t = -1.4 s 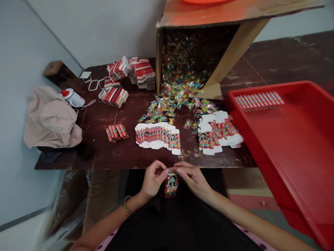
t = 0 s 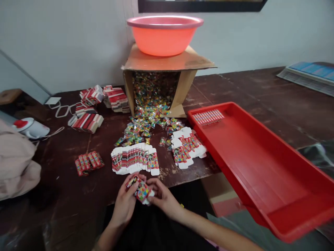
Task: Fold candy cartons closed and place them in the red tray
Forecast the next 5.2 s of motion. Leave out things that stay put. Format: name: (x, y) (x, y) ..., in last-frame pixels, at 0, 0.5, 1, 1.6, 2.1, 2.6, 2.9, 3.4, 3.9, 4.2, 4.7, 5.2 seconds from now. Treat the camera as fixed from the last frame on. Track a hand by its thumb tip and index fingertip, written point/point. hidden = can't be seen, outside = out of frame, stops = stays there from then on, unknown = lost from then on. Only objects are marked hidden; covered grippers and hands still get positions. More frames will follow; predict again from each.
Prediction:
colorful red candy carton: (142, 190) (145, 171) (142, 178) (138, 184) (139, 184) (128, 188) (111, 172) (76, 167) stops
colorful red candy carton: hidden hidden hidden hidden hidden hidden hidden hidden (140, 188) (142, 194) (148, 190) (157, 211)
small wrapped candy: (163, 142) (161, 142) (145, 169) hidden hidden hidden hidden hidden hidden hidden hidden hidden
left hand: (136, 182)/(137, 174) (150, 175)/(151, 169) (144, 186)/(147, 175) (137, 175)/(147, 178) (141, 179)/(147, 177) (134, 185)/(139, 179) (117, 177)/(113, 164) (83, 168)/(74, 163) (143, 177)/(148, 178) (154, 190)/(152, 185) (155, 182)/(153, 178) (155, 205)/(158, 197)
right hand: (150, 200)/(147, 184) (162, 143)/(159, 143) (148, 172)/(146, 175) (144, 178)/(140, 179) (139, 182)/(136, 183) (133, 181)/(128, 180) (110, 167)/(107, 161) (121, 166)/(117, 155) (153, 198)/(145, 195) (144, 183)/(145, 182) (148, 176)/(147, 172) (159, 197)/(157, 193)

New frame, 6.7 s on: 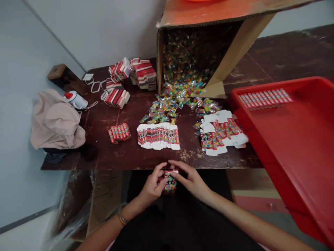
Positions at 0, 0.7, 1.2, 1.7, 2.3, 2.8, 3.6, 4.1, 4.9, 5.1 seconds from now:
colorful red candy carton: (170, 182) (167, 174) (161, 141) (165, 152) (169, 152) (160, 160) (151, 153) (149, 155) (130, 131) (127, 128)
left hand: (168, 178)/(168, 164) (163, 178)/(168, 168) (165, 147)/(163, 141) (165, 145)/(169, 144) (172, 151)/(173, 151) (163, 158)/(167, 150) (155, 153)/(160, 147) (149, 146)/(159, 150) (130, 143)/(124, 136) (113, 136)/(105, 132)
right hand: (173, 174)/(168, 166) (177, 126)/(172, 123) (174, 124)/(171, 122) (170, 145)/(165, 146) (169, 154)/(165, 153) (166, 151)/(159, 149) (153, 143)/(151, 147) (154, 146)/(152, 151) (129, 130)/(128, 130) (126, 121)/(129, 123)

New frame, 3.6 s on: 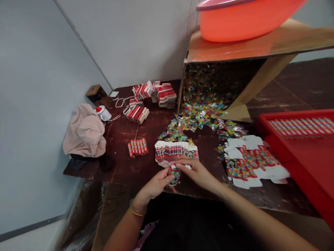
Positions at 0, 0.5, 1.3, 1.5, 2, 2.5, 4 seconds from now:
colorful red candy carton: (175, 175) (172, 177) (151, 147) (147, 143) (154, 157) (148, 150) (149, 145)
left hand: (177, 175)/(180, 168) (169, 166)/(178, 172) (149, 159)/(142, 151) (132, 150)/(125, 145) (156, 160)/(156, 150) (147, 155)/(145, 148) (200, 184)/(197, 179)
right hand: (176, 164)/(173, 167) (177, 168)/(173, 172) (149, 145)/(147, 145) (146, 136)/(147, 138) (155, 148)/(153, 148) (148, 145)/(148, 142) (200, 177)/(195, 170)

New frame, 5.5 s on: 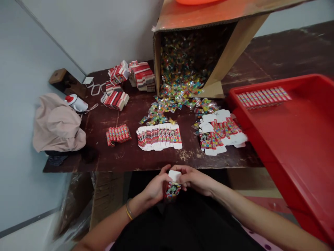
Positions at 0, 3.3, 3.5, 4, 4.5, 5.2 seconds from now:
colorful red candy carton: (173, 187) (178, 150) (152, 145) (133, 129) stops
colorful red candy carton: hidden hidden hidden (176, 133) (181, 138) (183, 159)
left hand: (172, 178)/(173, 164) (187, 150)/(185, 146) (156, 146)/(155, 138) (116, 135)/(112, 132) (167, 149)/(172, 151) (190, 165)/(189, 164)
right hand: (177, 181)/(170, 175) (186, 155)/(182, 147) (153, 145)/(150, 139) (131, 122)/(130, 120) (187, 154)/(181, 151) (183, 155)/(182, 157)

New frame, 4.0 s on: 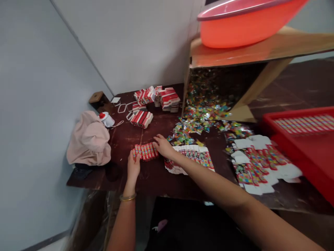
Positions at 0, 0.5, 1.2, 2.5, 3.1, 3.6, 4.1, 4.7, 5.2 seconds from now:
colorful red candy carton: (208, 159) (217, 166) (234, 197) (234, 232) (237, 231) (234, 234) (216, 193) (208, 167) (218, 182)
small yellow wrapped candy: hidden (201, 144) (201, 144) (201, 144) (201, 144) (201, 144) (200, 153) (203, 154) (214, 168)
left hand: (137, 154)/(133, 150) (204, 178)/(208, 181) (243, 206)/(237, 203) (223, 214)/(226, 198) (236, 231)/(232, 208) (236, 228)/(233, 213) (214, 201)/(212, 190) (212, 174)/(208, 162) (222, 181)/(217, 175)
right hand: (155, 142)/(153, 139) (227, 187)/(217, 181) (233, 191)/(228, 193) (230, 210)/(222, 213) (239, 224)/(225, 218) (242, 234)/(225, 223) (211, 159)/(205, 156) (213, 152)/(212, 151) (221, 170)/(217, 160)

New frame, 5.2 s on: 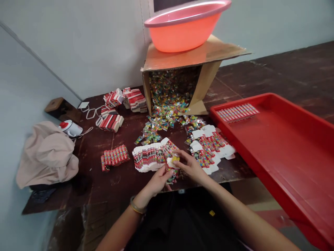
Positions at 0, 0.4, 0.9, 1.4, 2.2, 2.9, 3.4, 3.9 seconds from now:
colorful red candy carton: (103, 162) (103, 162) (103, 162) (103, 162) (102, 162) (100, 166) (98, 168) (90, 167)
colorful red candy carton: (123, 153) (123, 153) (123, 153) (123, 153) (121, 154) (118, 158) (116, 160) (111, 156)
colorful red candy carton: (126, 152) (126, 152) (126, 152) (126, 152) (124, 153) (122, 157) (120, 158) (116, 154)
colorful red candy carton: (171, 172) (171, 169) (174, 167) (162, 170) (127, 152) (123, 156) (122, 157) (118, 153)
row of closed red candy cartons: (114, 156) (114, 156) (114, 156) (114, 156) (113, 158) (111, 162) (109, 163) (102, 161)
left hand: (174, 170)/(175, 165) (171, 163)/(175, 162) (172, 165)/(176, 165) (166, 173)/(169, 167) (103, 157)/(104, 159) (103, 164)/(105, 167) (102, 165)/(104, 167) unknown
right hand: (174, 161)/(172, 153) (177, 162)/(171, 160) (176, 167)/(174, 165) (165, 166)/(161, 164) (122, 147)/(124, 149) (118, 161)/(119, 151) (119, 167)/(118, 150) (121, 158)/(117, 150)

